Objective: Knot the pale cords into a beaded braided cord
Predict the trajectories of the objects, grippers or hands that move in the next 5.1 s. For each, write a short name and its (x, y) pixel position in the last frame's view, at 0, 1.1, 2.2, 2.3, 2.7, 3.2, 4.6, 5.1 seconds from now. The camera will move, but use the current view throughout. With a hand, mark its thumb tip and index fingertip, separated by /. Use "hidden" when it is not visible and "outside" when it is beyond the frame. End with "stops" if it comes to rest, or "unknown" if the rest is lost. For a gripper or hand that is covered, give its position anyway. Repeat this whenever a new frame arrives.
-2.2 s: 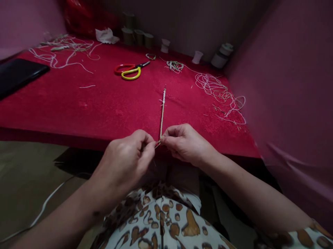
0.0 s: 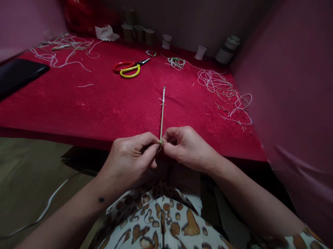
left hand: (160, 146)/(162, 151) (165, 140)/(162, 152) (160, 141)/(155, 151) (159, 143)/(156, 151) (156, 143)/(154, 148) (150, 144)/(148, 154) (153, 146)/(153, 156) (151, 142)/(154, 147)
right hand: (165, 146)/(164, 150) (164, 187)/(165, 196) (154, 144)/(159, 152) (155, 143)/(161, 150) (153, 145)/(160, 148) (154, 142)/(160, 145) stops

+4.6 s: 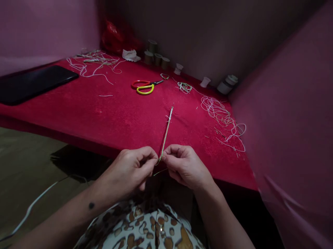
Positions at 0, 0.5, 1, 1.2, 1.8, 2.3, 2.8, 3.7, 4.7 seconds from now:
left hand: (158, 161)/(156, 170) (157, 157)/(158, 161) (158, 157)/(160, 163) (157, 156)/(158, 162) (153, 160)/(151, 165) (160, 175)/(162, 181) (158, 159)/(156, 156) (164, 158)/(163, 164) (165, 155)/(161, 164)
right hand: (160, 157)/(166, 160) (160, 157)/(166, 160) (160, 158)/(166, 160) (159, 156)/(166, 161) (159, 158)/(164, 162) (159, 157)/(163, 162) (159, 157)/(164, 161) (167, 161)/(164, 167) (159, 162)/(159, 163)

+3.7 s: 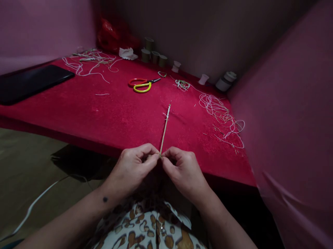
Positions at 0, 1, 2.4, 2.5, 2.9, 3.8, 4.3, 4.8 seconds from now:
left hand: (160, 155)/(160, 161) (161, 152)/(157, 161) (145, 153)/(143, 158) (147, 159)/(146, 164) (155, 170)/(158, 170) (160, 157)/(156, 164) (163, 155)/(161, 166) (163, 154)/(157, 162)
right hand: (164, 159)/(161, 164) (155, 159)/(156, 160) (154, 153)/(160, 159) (153, 153)/(159, 160) (153, 153)/(159, 160) (161, 160)/(158, 164) (160, 186)/(154, 194) (157, 162)/(155, 162)

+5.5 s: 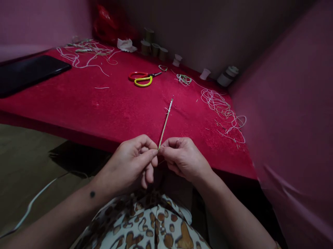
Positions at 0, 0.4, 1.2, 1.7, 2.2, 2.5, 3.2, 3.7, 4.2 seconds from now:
left hand: (161, 150)/(156, 155) (155, 148)/(152, 156) (156, 153)/(153, 157) (160, 177)/(160, 186) (165, 150)/(163, 155) (161, 153)/(159, 160) (167, 149)/(162, 159) (166, 151)/(160, 159) (156, 155)/(154, 160)
right hand: (158, 151)/(165, 156) (160, 151)/(165, 156) (159, 152)/(164, 156) (158, 150)/(163, 156) (161, 154)/(164, 158) (164, 154)/(163, 160) (163, 181)/(160, 190) (160, 153)/(161, 159) (160, 150)/(163, 157)

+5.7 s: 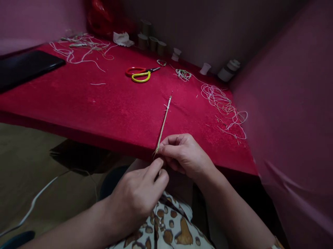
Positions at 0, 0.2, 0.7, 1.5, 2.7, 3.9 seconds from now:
left hand: (160, 180)/(165, 183) (161, 175)/(163, 178) (152, 153)/(151, 151) (164, 149)/(161, 157) (161, 151)/(156, 159) (160, 149)/(155, 155)
right hand: (157, 150)/(162, 155) (158, 151)/(159, 154) (160, 153)/(161, 155) (167, 158)/(165, 164) (159, 148)/(164, 153) (163, 149)/(164, 154)

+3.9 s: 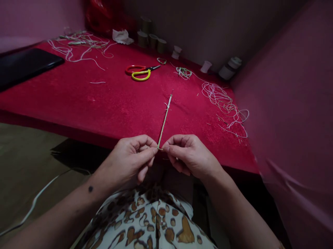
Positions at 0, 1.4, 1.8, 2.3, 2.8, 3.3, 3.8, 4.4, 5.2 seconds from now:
pale beaded braided cord: (163, 124) (164, 122) (164, 122) (163, 120) (164, 119) (167, 118) stops
right hand: (164, 148)/(165, 153) (166, 141)/(164, 147) (159, 144)/(155, 149) (153, 140)/(157, 137) (160, 137)/(165, 125) (156, 137)/(154, 136) (162, 134)/(159, 133) (167, 128)/(163, 129) (166, 125)/(164, 127)

